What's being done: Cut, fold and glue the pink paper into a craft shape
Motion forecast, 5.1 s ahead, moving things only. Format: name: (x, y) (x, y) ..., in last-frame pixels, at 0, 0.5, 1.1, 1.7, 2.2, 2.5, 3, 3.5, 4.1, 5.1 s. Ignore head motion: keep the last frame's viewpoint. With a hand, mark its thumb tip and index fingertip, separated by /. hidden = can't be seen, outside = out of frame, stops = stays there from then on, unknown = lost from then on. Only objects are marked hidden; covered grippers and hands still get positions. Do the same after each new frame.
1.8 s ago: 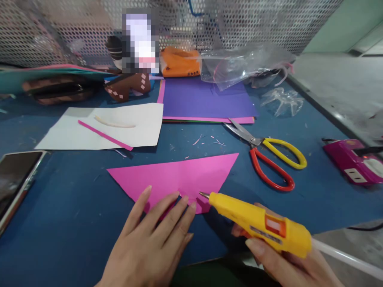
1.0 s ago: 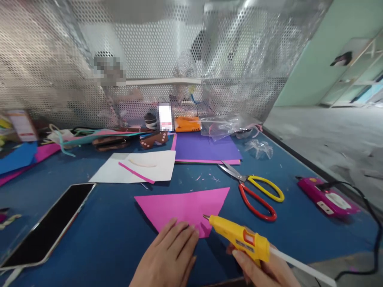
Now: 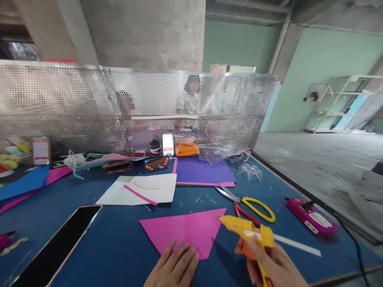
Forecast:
yellow hot glue gun: (248, 232) (260, 177) (254, 166) (256, 171) stops
left hand: (200, 280)/(200, 255) outside/(201, 257) outside/(202, 258) outside/(205, 259) outside/(202, 255) outside/(203, 254) outside/(202, 255) outside/(203, 258) outside/(203, 255) outside/(204, 259)
right hand: (244, 231)/(238, 248) (253, 182)/(253, 182) (252, 171)/(256, 166) (220, 250)/(210, 232) (213, 269)/(200, 243) (214, 269)/(200, 242) (222, 256)/(209, 230) (226, 253)/(219, 249) (219, 256)/(215, 251) (219, 258)/(215, 251)

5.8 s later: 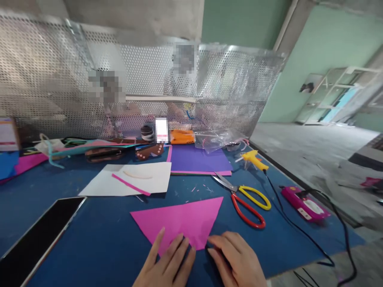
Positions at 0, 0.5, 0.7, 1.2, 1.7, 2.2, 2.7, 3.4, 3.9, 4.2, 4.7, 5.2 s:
red and yellow scissors: (238, 192) (238, 192) (238, 192) (236, 190) (243, 190) (232, 206) (203, 208) (204, 209) (207, 212) (211, 212) (207, 211) (231, 204)
right hand: (212, 249)/(208, 245) (212, 248)/(207, 244) (213, 249)/(207, 246) (250, 203)/(242, 188) (251, 201)/(245, 184) (231, 223)/(224, 200) (192, 215)/(191, 204) (195, 216)/(194, 206) (197, 218)/(193, 211) (202, 218)/(199, 208) (196, 217)/(195, 209) (229, 205)/(224, 196)

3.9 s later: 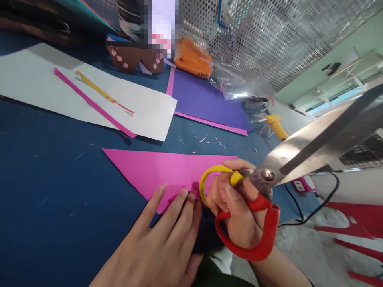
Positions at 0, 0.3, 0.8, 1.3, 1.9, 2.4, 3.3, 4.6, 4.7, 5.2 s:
red and yellow scissors: (263, 181) (283, 186) (261, 179) (298, 176) (309, 188) outside hidden hidden hidden hidden
left hand: (205, 249)/(201, 208) (203, 247)/(202, 210) (203, 248)/(201, 209) (205, 249)/(205, 207) (209, 249)/(210, 208) (268, 228)/(243, 237) (271, 227)/(242, 239) (277, 236)/(237, 234) (275, 235)/(235, 231) (241, 211)/(226, 217)
right hand: (220, 179)/(225, 172) (232, 182)/(241, 170) (220, 178)/(227, 169) (278, 172)/(275, 160) (305, 175)/(297, 167) (372, 218)/(354, 194) unknown

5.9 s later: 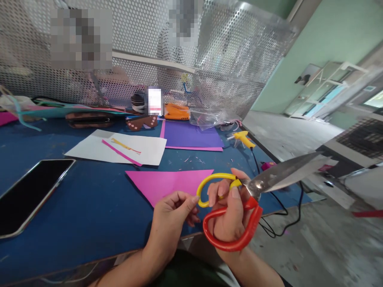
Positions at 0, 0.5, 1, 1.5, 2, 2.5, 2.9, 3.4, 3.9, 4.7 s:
red and yellow scissors: (252, 190) (257, 175) (238, 182) (232, 168) (235, 168) stops
left hand: (202, 195)/(196, 206) (189, 192)/(188, 211) (202, 197)/(194, 219) (204, 227)/(205, 233) unknown
right hand: (231, 186)/(233, 175) (244, 172)/(240, 164) (226, 180)/(223, 175) (230, 172)/(234, 166) (236, 170)/(238, 169) (183, 223)/(178, 197) (179, 223)/(176, 200) (198, 213)/(188, 196) (189, 217)/(184, 199) (195, 218)/(188, 201)

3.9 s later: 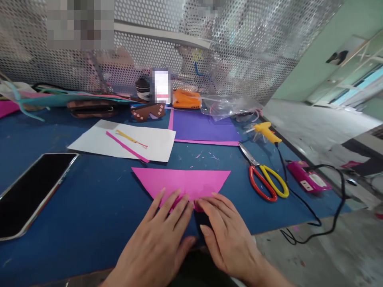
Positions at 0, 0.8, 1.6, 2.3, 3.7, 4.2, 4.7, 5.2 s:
folded pink paper shape: (182, 183) (182, 183) (182, 183) (185, 188) (185, 202) (192, 204) (195, 202) (195, 202)
left hand: (195, 231)/(195, 205) (195, 233)/(197, 205) (191, 231)/(197, 205) (178, 225)/(171, 203) (177, 226)/(162, 227) (187, 216)/(190, 198) (207, 238)/(196, 190) (210, 236)/(204, 191)
right hand: (204, 227)/(197, 204) (213, 231)/(203, 208) (211, 237)/(204, 206) (204, 214)/(199, 202) (206, 208)/(201, 199) (218, 193)/(210, 192) (273, 140)/(276, 134) (264, 137)/(271, 131)

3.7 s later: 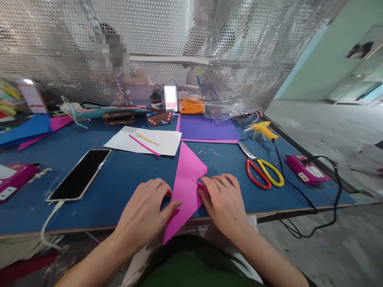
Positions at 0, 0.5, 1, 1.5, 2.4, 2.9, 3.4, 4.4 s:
yellow hot glue gun: (264, 130) (264, 130) (262, 128) (262, 128) (242, 195) (233, 194) (229, 191) (234, 194)
folded pink paper shape: (187, 185) (193, 188) (196, 187) stops
left hand: (179, 198)/(169, 200) (187, 192)/(191, 181) (204, 212)/(197, 177) (206, 211)/(203, 178) stops
right hand: (202, 188)/(199, 181) (213, 178)/(207, 178) (267, 137)/(270, 131) (262, 136)/(268, 130) (233, 203)/(234, 204) (224, 197)/(230, 203) (222, 195)/(228, 203) (226, 198)/(233, 207)

